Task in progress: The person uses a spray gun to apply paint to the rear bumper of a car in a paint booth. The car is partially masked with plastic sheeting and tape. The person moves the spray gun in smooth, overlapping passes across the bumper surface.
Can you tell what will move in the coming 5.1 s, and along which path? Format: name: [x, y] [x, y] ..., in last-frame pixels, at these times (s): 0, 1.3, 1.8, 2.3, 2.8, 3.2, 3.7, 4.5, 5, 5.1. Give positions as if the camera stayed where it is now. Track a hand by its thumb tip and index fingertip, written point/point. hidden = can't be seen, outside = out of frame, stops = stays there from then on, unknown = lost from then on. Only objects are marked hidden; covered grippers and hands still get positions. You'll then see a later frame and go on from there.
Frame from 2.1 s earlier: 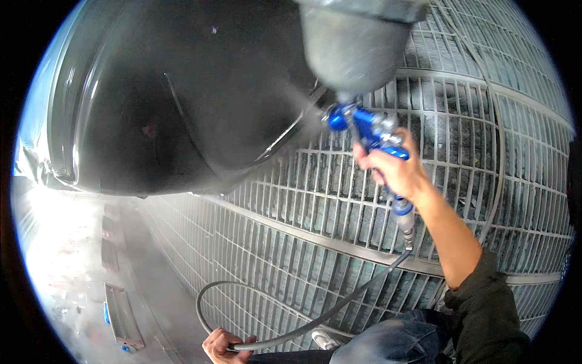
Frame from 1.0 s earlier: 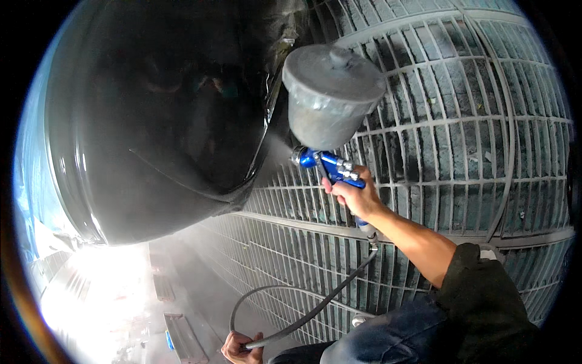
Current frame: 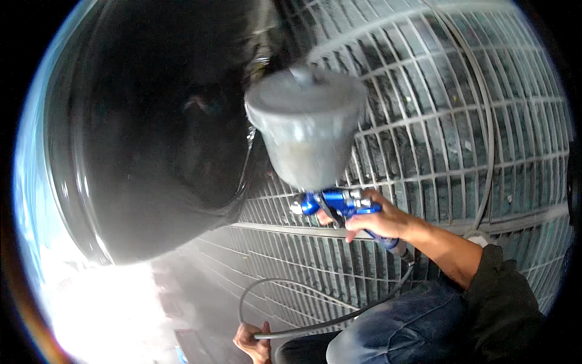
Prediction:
blue spray gun with gray cup: [327, 197] [361, 171] [197, 118] [270, 199] [124, 125] hidden hidden outside outside hidden
gray air hose: [327, 323] [322, 336] [312, 340] [326, 342] outside outside hidden [415, 252] [441, 179] [452, 149]
left hand: [267, 325]/[258, 335] [265, 342]/[269, 355] [232, 363]/outside [252, 345]/[257, 360] outside outside unknown
right hand: [349, 224]/[327, 209] [365, 202]/[347, 189] [216, 156]/[204, 157] [287, 232]/[267, 215] [212, 323]/[212, 215] unknown

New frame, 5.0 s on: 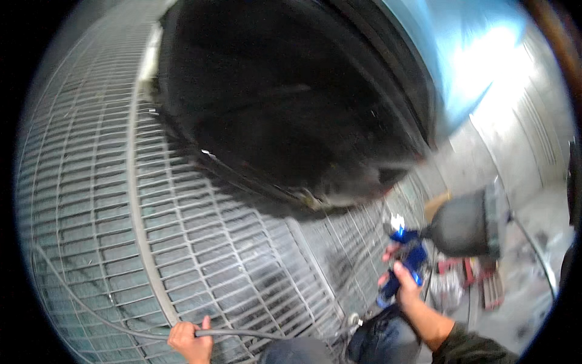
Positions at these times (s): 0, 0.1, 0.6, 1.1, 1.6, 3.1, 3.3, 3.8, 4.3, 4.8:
blue spray gun with gray cup: [416, 243] [442, 233] [395, 242] [362, 230] [394, 218] [401, 219] [408, 206] [440, 200] [446, 198] [459, 177]
gray air hose: [259, 335] [276, 334] [261, 339] [282, 344] [288, 321] [291, 340] [296, 338] [334, 306] [338, 349] [404, 363]
left hand: [207, 321]/[197, 335] [213, 320]/[203, 332] [182, 330]/[180, 347] [222, 354]/outside [231, 333]/[234, 363] [233, 327]/outside [239, 325]/[236, 362] [294, 294]/[295, 325] [272, 301]/[274, 340] outside
right hand: [399, 264]/[399, 245] [421, 252]/[418, 233] [385, 253]/[382, 245] [356, 245]/[355, 241] [385, 229]/[383, 225] [399, 234]/[399, 202] [407, 226]/[407, 195] [431, 211]/[430, 209] [442, 216]/[439, 207] [467, 196]/[454, 175]

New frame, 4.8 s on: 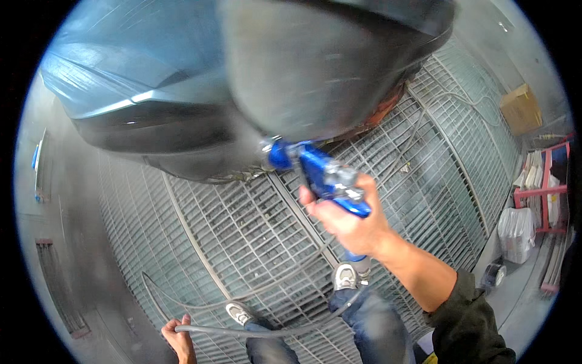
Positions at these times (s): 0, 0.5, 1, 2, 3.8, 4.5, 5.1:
blue spray gun with gray cup: [311, 159] [446, 85] [473, 58] [469, 70] [450, 89] [438, 98] [449, 68]
gray air hose: [273, 334] [356, 316] [428, 255] [409, 187] [399, 171] [420, 170] [432, 140]
left hand: [187, 314]/[183, 331] [274, 359]/[271, 359] [397, 328]/[393, 329] [398, 246]/[404, 252] [402, 228]/[404, 237] [430, 200]/[432, 205] [454, 174]/[456, 180]
right hand: [317, 204]/[306, 152] [454, 120]/[445, 114] [480, 77]/[475, 75] [468, 87]/[464, 84] [446, 104]/[443, 98] [441, 108]/[435, 98] [449, 78]/[447, 76]

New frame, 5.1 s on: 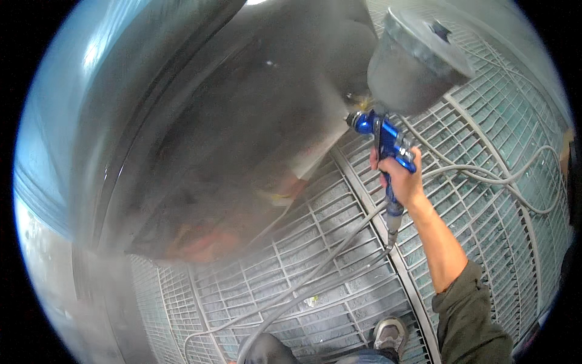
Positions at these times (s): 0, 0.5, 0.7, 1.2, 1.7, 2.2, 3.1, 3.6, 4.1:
blue spray gun with gray cup: [384, 129] [402, 83] [367, 130] [326, 173] [418, 37] [395, 65] [472, 39] [394, 97] [435, 66]
gray air hose: [305, 296] [321, 289] [306, 304] [289, 309] [330, 268] [333, 301] [301, 286] [354, 266] [399, 198]
left hand: outside outside outside outside [280, 362]/outside [258, 360]/[253, 354] [221, 345]/[213, 352] [286, 321]/[283, 338] [391, 267]/[393, 285]
right hand: [382, 161]/[374, 157] [405, 114]/[400, 113] [373, 170]/[362, 155] [337, 199]/[326, 187] [423, 72]/[412, 69] [435, 134]/[410, 128] [473, 68]/[451, 55] [413, 118]/[402, 119] [441, 82]/[429, 76]

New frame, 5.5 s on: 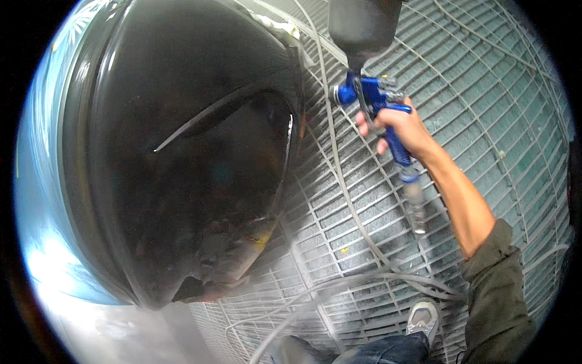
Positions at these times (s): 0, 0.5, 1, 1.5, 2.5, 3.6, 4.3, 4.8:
blue spray gun with gray cup: [366, 89] [353, 36] [323, 190] [312, 141] [287, 211] [198, 210] [105, 268] [61, 234]
gray air hose: [318, 300] [335, 269] [320, 322] [325, 309] [290, 327] [277, 329] [275, 343] outside
right hand: [379, 120]/[360, 105] [362, 60]/[358, 61] [340, 224]/[335, 218] [334, 174]/[331, 174] [297, 236]/[288, 229] [231, 254]/[223, 244] [144, 320]/[145, 306] [62, 280]/[71, 273]

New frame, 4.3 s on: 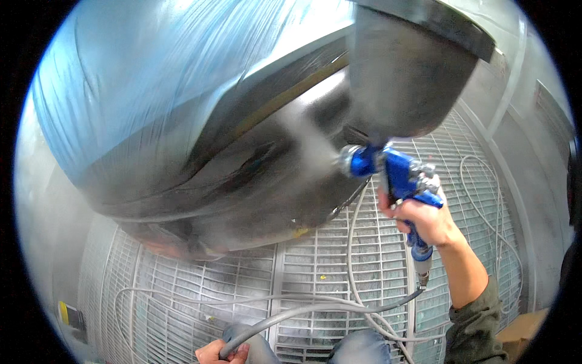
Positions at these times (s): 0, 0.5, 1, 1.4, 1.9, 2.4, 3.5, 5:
blue spray gun with gray cup: [391, 164] [358, 92] [424, 26] [433, 20] outside outside [440, 142] [412, 144]
gray air hose: [320, 307] [349, 333] [446, 263] [500, 239] [504, 172] [483, 154] [438, 299] [438, 249]
left hand: [245, 346]/[232, 356] outside outside unknown
right hand: [395, 210]/[387, 203] [390, 124]/[383, 131] [440, 43]/[439, 47] [456, 33]/[438, 34] [422, 8]/[423, 14] [429, 0]/outside [450, 159]/[435, 153] [414, 157]/[411, 157]

